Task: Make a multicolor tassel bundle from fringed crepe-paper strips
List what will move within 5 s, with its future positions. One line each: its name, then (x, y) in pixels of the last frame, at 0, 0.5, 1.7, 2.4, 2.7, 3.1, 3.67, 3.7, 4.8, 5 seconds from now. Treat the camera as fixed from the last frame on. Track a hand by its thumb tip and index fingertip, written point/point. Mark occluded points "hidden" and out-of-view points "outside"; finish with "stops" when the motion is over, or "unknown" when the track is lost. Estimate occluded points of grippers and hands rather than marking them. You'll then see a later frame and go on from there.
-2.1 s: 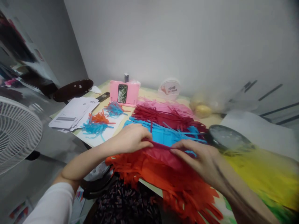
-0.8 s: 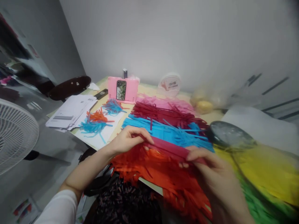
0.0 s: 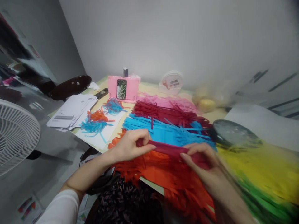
dark red fringed paper strip: (167, 149) (167, 150) (167, 151) (164, 160) (164, 166) (157, 160) (179, 130) (181, 129) (156, 131) (166, 138)
left hand: (157, 147)/(146, 148) (158, 146)/(153, 145) (158, 147)/(156, 149) (152, 158)/(152, 164) (157, 164)/(157, 168) (151, 155)/(159, 158) (177, 124)/(183, 128) (179, 123)/(185, 127) (171, 119)/(169, 121) (176, 124)/(174, 126)
right hand: (182, 153)/(186, 157) (183, 156)/(180, 154) (180, 158)/(179, 156) (188, 166)/(183, 173) (181, 182)/(171, 174) (156, 157)/(155, 167) (178, 126)/(175, 127) (179, 125)/(177, 125) (208, 114)/(207, 117) (182, 126)/(180, 127)

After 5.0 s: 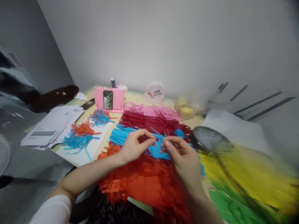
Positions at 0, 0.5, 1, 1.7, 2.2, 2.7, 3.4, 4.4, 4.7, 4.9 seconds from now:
dark red fringed paper strip: (147, 156) (138, 168) (136, 177) (128, 178) (108, 156) (92, 123) (97, 124) stops
dark red fringed paper strip: hidden hidden hidden hidden hidden hidden (156, 124) (150, 118) (133, 100) (117, 90)
left hand: (157, 139)/(156, 142) (150, 156)/(149, 159) (151, 169)/(149, 163) (146, 162)/(147, 157) (112, 133)/(116, 129) (105, 123)/(108, 124) (153, 133)/(152, 132) (148, 110)/(149, 108) (121, 95)/(123, 93) (107, 83)/(108, 81)
right hand: (162, 142)/(162, 142) (153, 156)/(153, 155) (151, 161)/(152, 159) (146, 160)/(149, 162) (144, 152)/(145, 146) (161, 132)/(160, 132) (163, 132)/(162, 135) (147, 127)/(148, 123) unknown

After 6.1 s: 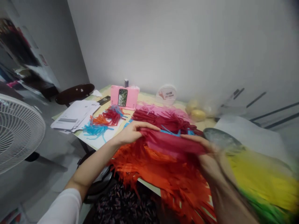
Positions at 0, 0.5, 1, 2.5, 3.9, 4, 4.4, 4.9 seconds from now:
dark red fringed paper strip: (168, 144) (166, 144) (166, 148) (165, 145) (164, 143) (164, 143) (162, 144) (162, 147)
left hand: (144, 135)/(157, 133) (145, 141)/(156, 135) (153, 149)/(143, 147) (147, 139)/(152, 145) (150, 139)/(155, 143) (149, 140)/(154, 144) (153, 142)/(151, 143) (156, 144)/(155, 146)
right hand: (184, 145)/(179, 138) (187, 148)/(182, 152) (188, 165)/(177, 144) (180, 155)/(182, 160) (177, 148)/(174, 149) (176, 148)/(173, 150) (172, 148)/(169, 143) (170, 150)/(169, 150)

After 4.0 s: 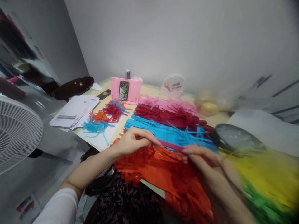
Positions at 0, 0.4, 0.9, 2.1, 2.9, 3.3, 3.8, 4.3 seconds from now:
dark red fringed paper strip: (171, 146) (168, 146) (167, 149) (171, 154) (159, 145) (171, 132) (149, 119) (146, 129)
left hand: (153, 143)/(159, 148) (158, 146)/(155, 145) (161, 148)/(159, 149) (167, 158)/(168, 159) (153, 141)/(159, 144) (168, 129)/(173, 132) (152, 101)/(151, 107) (158, 114)/(157, 116)
right hand: (185, 152)/(181, 154) (180, 152)/(176, 145) (178, 154)/(176, 153) (184, 164)/(173, 164) (159, 151)/(160, 155) (170, 131)/(167, 129) (221, 122)/(222, 122) (228, 125)/(227, 127)

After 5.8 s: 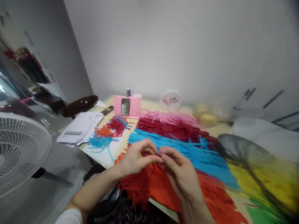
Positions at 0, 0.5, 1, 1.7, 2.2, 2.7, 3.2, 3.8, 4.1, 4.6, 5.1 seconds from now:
dark red fringed paper strip: (144, 172) (146, 169) (142, 163) (96, 142) (100, 143) stops
pink fringed paper strip: hidden hidden hidden hidden (170, 116) (170, 116) (170, 116) (170, 115) (170, 114) (166, 103) (159, 97)
left hand: (165, 161)/(157, 155) (158, 154)/(159, 151) (153, 149)/(154, 149) (110, 142)/(112, 143) (158, 124)/(157, 126) (167, 125)/(166, 121) (166, 123)/(165, 120) (168, 121)/(165, 120) (169, 117)/(166, 118) (159, 98)/(159, 99) (152, 107)/(152, 107)
right hand: (161, 155)/(162, 153) (162, 151)/(161, 154) (164, 146)/(165, 152) (180, 138)/(178, 139) (168, 123)/(169, 121) (179, 124)/(181, 120) (173, 124)/(173, 121) (172, 121)/(173, 120) (172, 119)/(173, 117) (168, 116)/(169, 113) (176, 118)/(181, 108)

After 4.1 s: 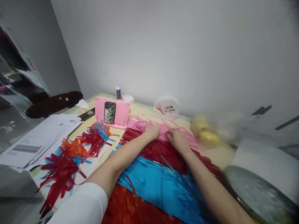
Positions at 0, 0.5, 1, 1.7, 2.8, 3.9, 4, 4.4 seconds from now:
pink fringed paper strip: (163, 130) (160, 117) (147, 123) hidden hidden hidden hidden hidden
left hand: (161, 132)/(157, 131) (151, 109)/(151, 108) (136, 132)/(136, 131) outside outside outside outside unknown
right hand: (164, 135)/(165, 132) (160, 130)/(161, 127) (174, 159)/(183, 142) outside outside unknown

